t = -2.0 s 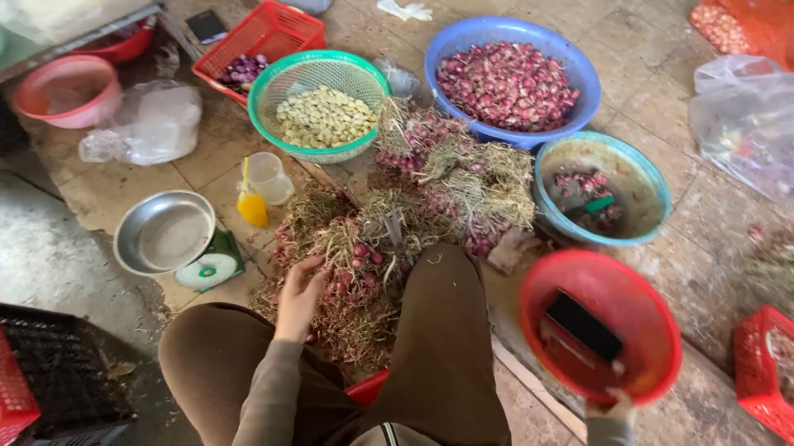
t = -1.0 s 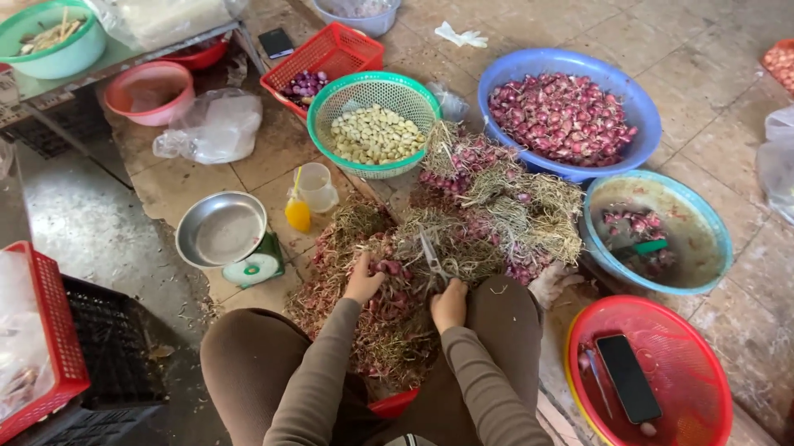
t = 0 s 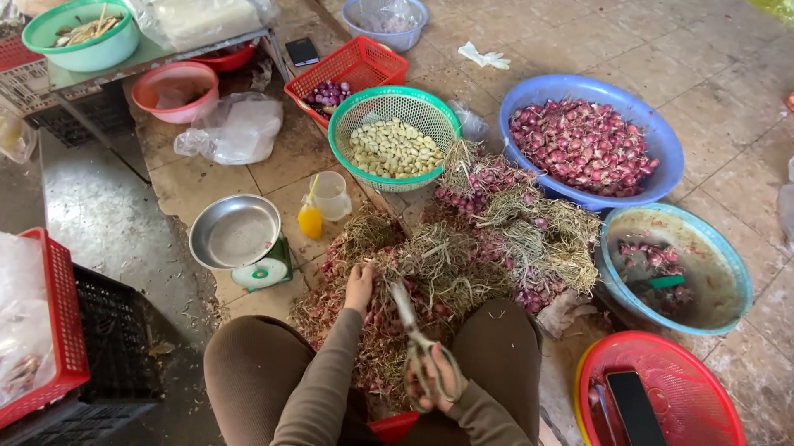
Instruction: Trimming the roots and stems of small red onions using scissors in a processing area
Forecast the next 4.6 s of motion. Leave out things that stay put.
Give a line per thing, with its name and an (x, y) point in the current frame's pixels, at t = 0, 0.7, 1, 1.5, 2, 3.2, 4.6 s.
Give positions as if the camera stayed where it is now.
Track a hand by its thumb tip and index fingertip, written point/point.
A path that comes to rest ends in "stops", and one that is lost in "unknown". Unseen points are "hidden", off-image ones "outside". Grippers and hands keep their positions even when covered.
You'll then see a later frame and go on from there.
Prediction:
large metal scissors: (418, 342) (397, 326) (394, 330) (392, 332) (394, 325) (416, 314) (410, 309)
left hand: (369, 266)/(375, 271) (367, 278)/(370, 281) (382, 280)/(371, 277) (370, 279)/(368, 278) (371, 282)/(371, 283) (383, 291)/(376, 293) (379, 310)/(372, 296)
right hand: (430, 344)/(407, 359) (400, 322)/(385, 343) (426, 322)/(392, 333) (398, 330)/(377, 346) (392, 327)/(389, 318) (416, 317)/(393, 345) (411, 312)/(393, 339)

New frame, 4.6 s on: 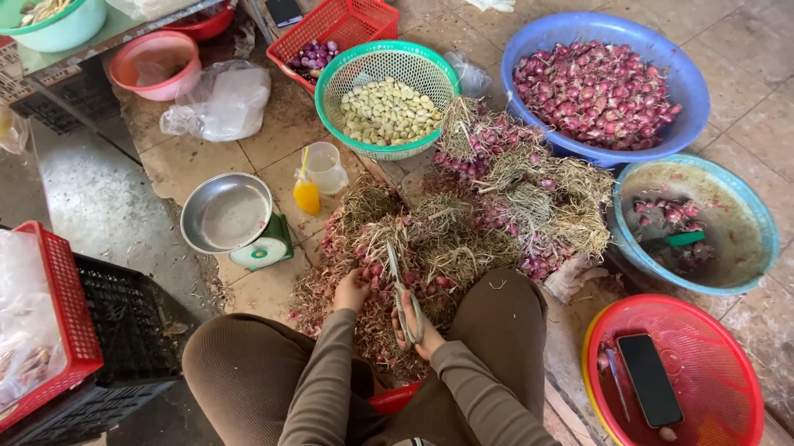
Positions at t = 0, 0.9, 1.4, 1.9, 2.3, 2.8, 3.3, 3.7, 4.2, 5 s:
large metal scissors: (401, 291) (386, 309) (404, 291) (410, 317) (409, 281) (385, 296) (391, 282) (395, 284) (399, 309) (392, 299)
bunch of red onions with dry stems: (422, 251) (413, 255) (450, 247) (450, 247) (450, 247) (401, 247) (412, 252) stops
left hand: (378, 286)/(371, 273) (358, 274)/(355, 265) (354, 248)/(355, 238) (510, 55)/(493, 59) (339, 224)/(341, 220) (356, 244)/(344, 242) (339, 266)/(340, 262) (364, 274)/(366, 266) (369, 268)/(355, 250) (350, 277)/(347, 270)
right hand: (407, 290)/(391, 317) (389, 308)/(386, 308) (407, 291)/(393, 322) (418, 304)/(393, 336) (417, 287)/(395, 307) (394, 287)/(392, 302) (402, 282)/(386, 307) (406, 291)/(388, 314) (408, 305)/(390, 336) (403, 301)/(390, 329)

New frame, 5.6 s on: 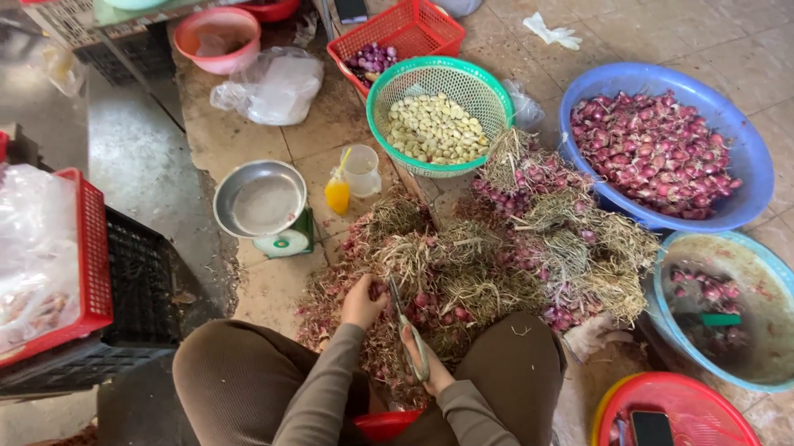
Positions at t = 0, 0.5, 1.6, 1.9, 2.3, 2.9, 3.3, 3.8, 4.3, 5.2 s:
large metal scissors: (404, 325) (440, 304) (429, 309) (415, 315) (402, 331) (426, 339) (432, 311) (474, 303) (409, 319) (413, 350)
bunch of red onions with dry stems: (440, 278) (439, 276) (439, 276) (439, 273) (441, 274) (475, 280) (475, 280) (450, 269) (438, 263) (442, 276)
left hand: (386, 296)/(383, 287) (361, 285)/(363, 287) (360, 280)/(357, 285) (382, 290)/(379, 275) (374, 294)/(371, 289) (518, 174)/(507, 164) (522, 199)/(535, 178) (414, 300)/(420, 286) (381, 276)/(371, 268) (381, 290)/(379, 283)
right hand: (407, 325)/(404, 319) (444, 312)/(419, 328) (438, 313)/(415, 334) (422, 323)/(404, 346) (405, 331)/(395, 360) (418, 317)/(406, 346) (444, 322)/(412, 338) (476, 314)/(446, 322) (436, 346)/(412, 332) (423, 347)/(394, 370)

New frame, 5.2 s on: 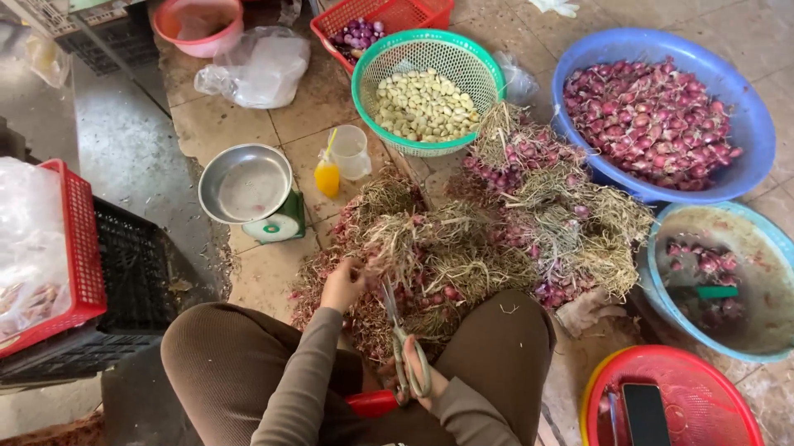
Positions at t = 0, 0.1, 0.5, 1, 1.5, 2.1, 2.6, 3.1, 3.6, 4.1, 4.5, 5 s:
large metal scissors: (401, 336) (395, 331) (395, 326) (392, 319) (402, 313) (391, 317) (408, 305) (388, 329) (411, 310) (431, 308) (502, 310) (513, 313)
bunch of red onions with dry stems: (428, 260) (426, 259) (426, 259) (424, 259) (426, 259) (425, 257) (430, 258) (423, 258) (436, 255) (436, 255) (442, 250) (439, 240)
left hand: (366, 277)/(365, 269) (376, 283)/(374, 276) (375, 282)/(368, 276) (372, 288)/(368, 281) (360, 269)/(359, 267) (372, 280)/(368, 267) (359, 269)/(359, 273) (363, 283)/(354, 274) (364, 273)/(369, 272) (579, 127)/(570, 109) (410, 265)/(420, 220) (376, 236)/(378, 217)
right hand: (410, 332)/(382, 356) (406, 324)/(382, 358) (399, 323)/(394, 335) (395, 319)/(384, 322) (416, 307)/(392, 337) (397, 314)/(390, 314) (416, 310)/(395, 335) (388, 330)/(386, 335) (414, 312)/(394, 330) (438, 310)/(413, 334) (487, 308)/(468, 316) (487, 311)/(474, 323)

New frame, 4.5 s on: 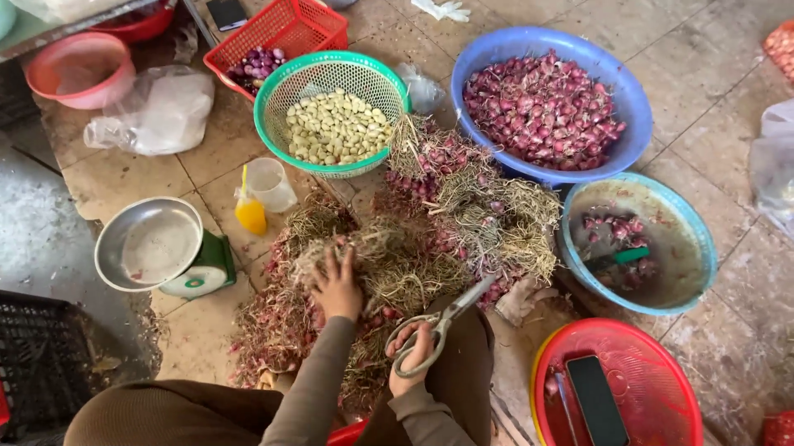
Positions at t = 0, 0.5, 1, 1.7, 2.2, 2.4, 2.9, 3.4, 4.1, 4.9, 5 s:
large metal scissors: (438, 322) (448, 324) (498, 417) (449, 326) (385, 368) (387, 360) (406, 347) (405, 361) (386, 371) (383, 352) (385, 353)
bunch of red onions with dry stems: (372, 273) (366, 265) (414, 308) (425, 298) (422, 307) (421, 308) (423, 306) (426, 305) stops
left hand: (343, 295)/(346, 247) (301, 273)/(300, 253) (386, 261)/(390, 251) (374, 306)/(376, 295) (368, 310)/(360, 307) (367, 312)/(362, 309) (342, 313)/(346, 305) (358, 312)/(350, 297) (331, 310)/(328, 305) (317, 313)/(325, 303) (312, 305)/(311, 302)
right hand: (424, 324)/(407, 336) (422, 327)/(413, 342) (446, 410)/(453, 398) (428, 333)/(421, 328) (394, 378)/(371, 393) (396, 370)/(375, 392) (428, 354)/(389, 371) (418, 373)/(389, 388) (397, 381)/(370, 401) (396, 357)/(371, 386) (400, 366)/(369, 387)

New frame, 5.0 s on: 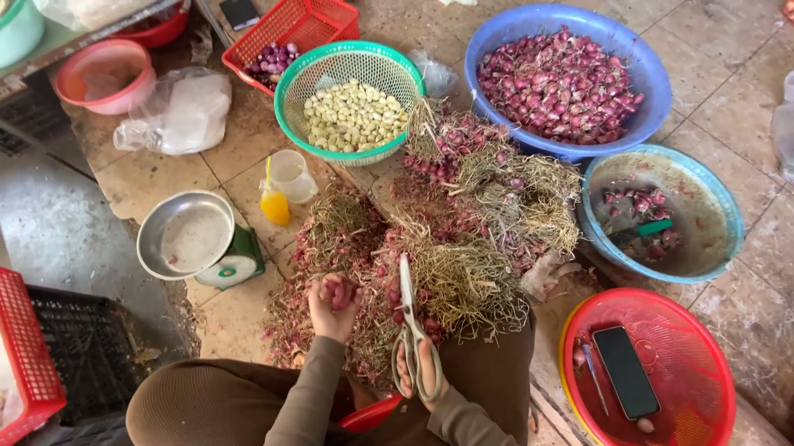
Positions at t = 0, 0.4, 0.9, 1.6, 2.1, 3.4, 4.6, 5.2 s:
large metal scissors: (411, 326) (419, 341) (409, 308) (397, 330) (382, 339) (434, 319) (422, 340) (411, 336)
left hand: (339, 283)/(338, 280) (404, 262)/(394, 252) (392, 256)/(386, 256) (354, 284)/(346, 278) (322, 274)/(323, 267) (393, 222)/(396, 214) (388, 306)/(393, 297) (374, 306)/(372, 303)
right hand: (426, 337)/(398, 359) (431, 340)/(399, 363) (422, 311)/(394, 330) (409, 337)/(391, 359) (393, 336)/(374, 366) (447, 332)/(409, 344) (444, 349)/(408, 371) (426, 340)/(403, 368)

